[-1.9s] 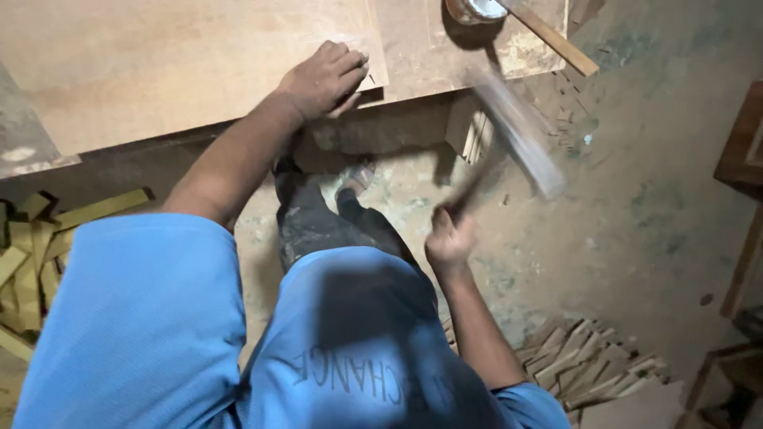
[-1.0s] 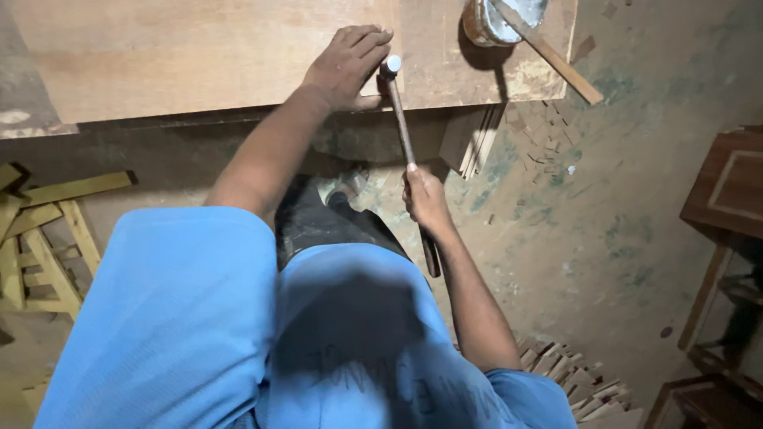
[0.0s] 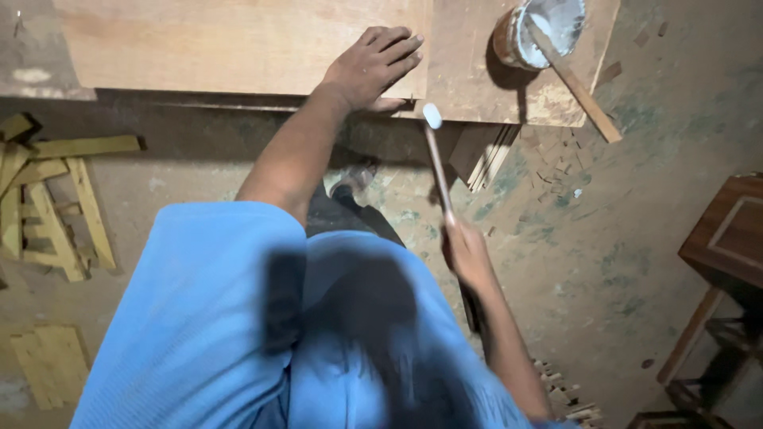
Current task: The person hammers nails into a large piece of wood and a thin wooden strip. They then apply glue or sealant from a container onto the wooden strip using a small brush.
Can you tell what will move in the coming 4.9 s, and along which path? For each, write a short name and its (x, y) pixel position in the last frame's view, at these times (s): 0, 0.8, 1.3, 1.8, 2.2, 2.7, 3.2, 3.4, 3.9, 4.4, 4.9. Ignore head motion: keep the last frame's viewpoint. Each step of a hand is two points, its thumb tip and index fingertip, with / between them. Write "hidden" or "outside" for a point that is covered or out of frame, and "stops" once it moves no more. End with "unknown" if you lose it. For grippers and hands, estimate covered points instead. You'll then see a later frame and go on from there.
hammer with wooden handle: (444, 191) (462, 124) (476, 118) stops
large plywood sheet: (238, 45) outside outside stops
yellow wooden strip: (227, 102) (268, 85) (281, 90) (278, 99) (283, 99) stops
left hand: (398, 95)/(416, 45) (384, 94)/(392, 82) (433, 97)/(433, 90) (422, 96)/(417, 106) (426, 100)/(415, 108) (433, 93)/(427, 98) (430, 98)/(432, 83) (429, 89)/(428, 81) (433, 91)/(425, 76) (427, 88)/(414, 97) (435, 86)/(430, 106)
right hand: (450, 217)/(446, 240) (455, 155)/(462, 154) (448, 79)/(455, 70) (428, 82)/(438, 80) (431, 83)/(441, 80) (429, 81)/(437, 78) (432, 79)/(439, 76) (437, 75)/(441, 72) (442, 73)/(441, 69) stops

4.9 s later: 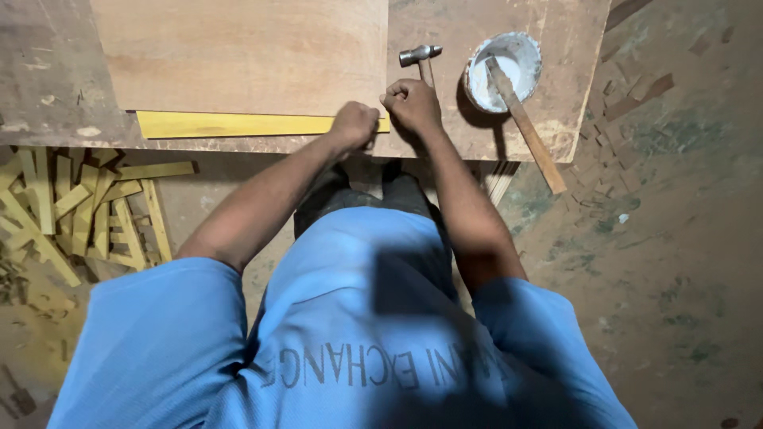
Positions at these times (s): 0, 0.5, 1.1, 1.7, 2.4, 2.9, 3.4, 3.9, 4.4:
large plywood sheet: (244, 52) (244, 52) (244, 52) outside outside outside outside outside outside
left hand: (378, 113)/(378, 131) (319, 147)/(322, 156) (133, 130)/(128, 128) (120, 76)/(119, 80) (37, 39)/(53, 54) outside outside outside outside
right hand: (383, 98)/(388, 96) (381, 94)/(387, 98) (355, 99)/(361, 102) (347, 77)/(359, 103) (336, 38)/(355, 14) outside outside outside (338, 21)/outside

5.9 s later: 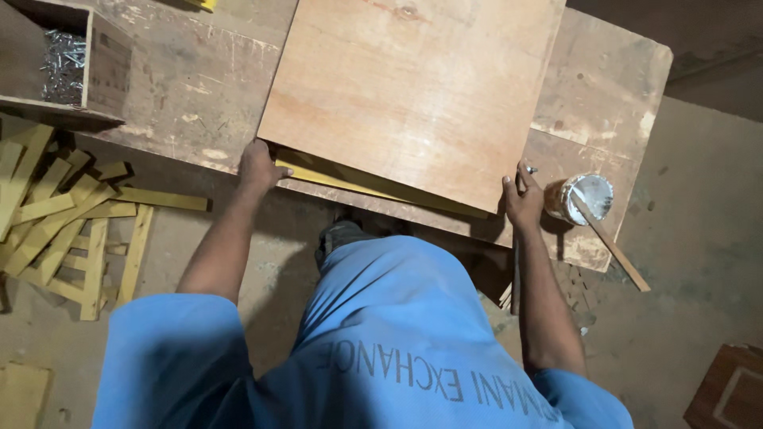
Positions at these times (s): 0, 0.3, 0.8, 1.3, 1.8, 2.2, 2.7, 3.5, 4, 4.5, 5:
large plywood sheet: (408, 74) (409, 73) (395, 90) (398, 96) (396, 96) (393, 99) (390, 100) (400, 97) (411, 85) stops
yellow wooden strip: (379, 188) (380, 187) (369, 187) (368, 184) (365, 185) (361, 183) (319, 166) (349, 170) (358, 167) (360, 170) hidden
left hand: (294, 173)/(273, 152) (299, 176)/(274, 156) (284, 164)/(272, 147) (286, 159)/(275, 144) (288, 159)/(271, 137) (282, 152)/(266, 131) (288, 154)/(268, 129) (282, 149)/(260, 104) (284, 145)/(272, 105) (281, 144)/(271, 110) (270, 129)/(262, 112)
right hand: (506, 180)/(521, 165) (507, 177)/(521, 158) (503, 180)/(518, 165) (501, 181)/(517, 163) (485, 205)/(488, 190) (486, 206)/(490, 186) (491, 209)/(490, 184) (493, 212)/(505, 184) (494, 212)/(497, 198) stops

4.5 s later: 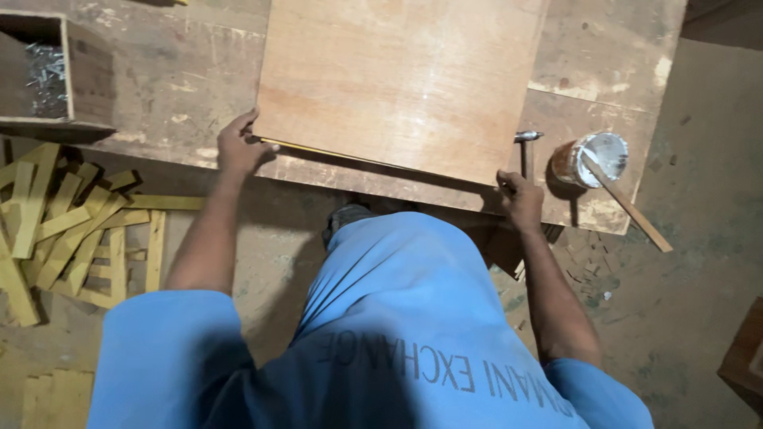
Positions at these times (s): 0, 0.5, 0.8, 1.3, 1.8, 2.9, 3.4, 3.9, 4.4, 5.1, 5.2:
large plywood sheet: (399, 66) (398, 67) (393, 77) (390, 86) (390, 83) (389, 93) (387, 92) (386, 88) stops
left hand: (273, 143)/(259, 110) (262, 130)/(252, 113) (260, 130)/(250, 114) (268, 142)/(257, 112) (268, 145)/(258, 119) (264, 143)/(253, 119) (257, 139)/(247, 122) (252, 133)/(241, 117) (248, 131)/(227, 116) (252, 129)/(236, 113) (252, 130)/(234, 111)
right hand: (498, 186)/(502, 173) (496, 186)/(500, 171) (493, 182)/(497, 173) (492, 178)/(495, 161) (492, 174)/(494, 166) (490, 182)/(497, 174) (492, 186)/(487, 176) (491, 180)/(499, 167) (484, 183)/(488, 180) (483, 180)/(484, 178) (488, 175)/(487, 173)

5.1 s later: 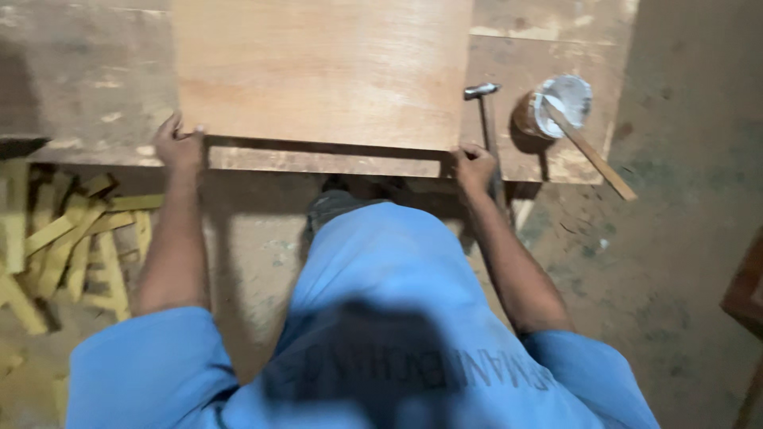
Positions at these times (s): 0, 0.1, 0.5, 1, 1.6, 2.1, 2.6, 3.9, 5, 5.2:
hammer with wooden handle: (491, 148) (491, 148) (491, 148) (496, 155) (542, 202) (534, 232) (547, 225) (514, 209) (534, 214) (528, 214)
large plywood sheet: (322, 64) (324, 62) (316, 57) (348, 95) stops
left hand: (204, 127)/(185, 113) (204, 129)/(182, 112) (190, 140)/(180, 117) (165, 131)/(165, 130) (264, 109)/(263, 95) (473, 134)/(475, 132) (467, 136)/(469, 135) (459, 141)/(463, 137) (459, 147)/(468, 133) (460, 148)/(468, 139)
right hand: (456, 150)/(458, 148) (460, 145)/(460, 142) (444, 152)/(452, 139) (505, 188)/(522, 176) (503, 232)/(504, 234) (490, 260)/(490, 270) (496, 257)/(495, 261) (483, 246)/(488, 244) (477, 255)/(464, 260) (469, 252)/(457, 258)

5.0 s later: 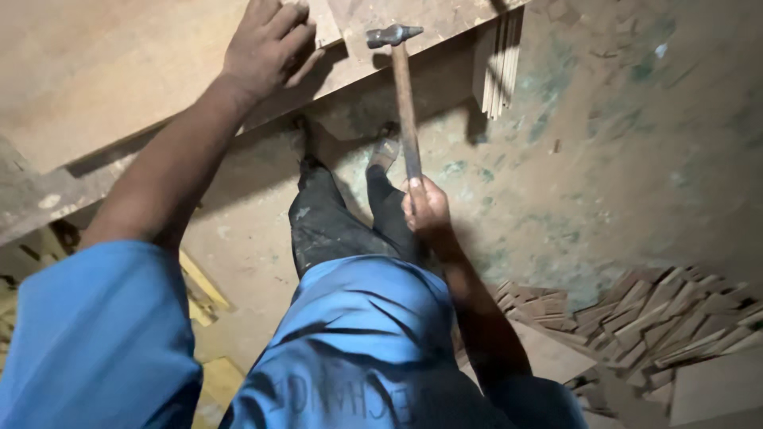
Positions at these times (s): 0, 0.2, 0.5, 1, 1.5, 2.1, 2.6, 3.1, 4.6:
hammer with wooden handle: (408, 119) (400, 126) (395, 132) (401, 131) (413, 121) (394, 126) (409, 121) (402, 132) (417, 133)
left hand: (313, 55)/(305, 30) (312, 55)/(308, 39) (309, 60)/(311, 38) (304, 63)/(317, 41) (312, 49)/(319, 31) (313, 47)/(323, 32) (317, 72)/(312, 46) (341, 79)/(331, 17) (346, 77)/(334, 18)
right hand: (414, 182)/(403, 193) (406, 181)/(395, 193) (402, 184)/(392, 195) (436, 155)/(449, 146) (427, 170)/(416, 179) (411, 167)/(396, 182) (425, 183)/(426, 177) (416, 183)/(423, 184) (425, 173)/(437, 173)

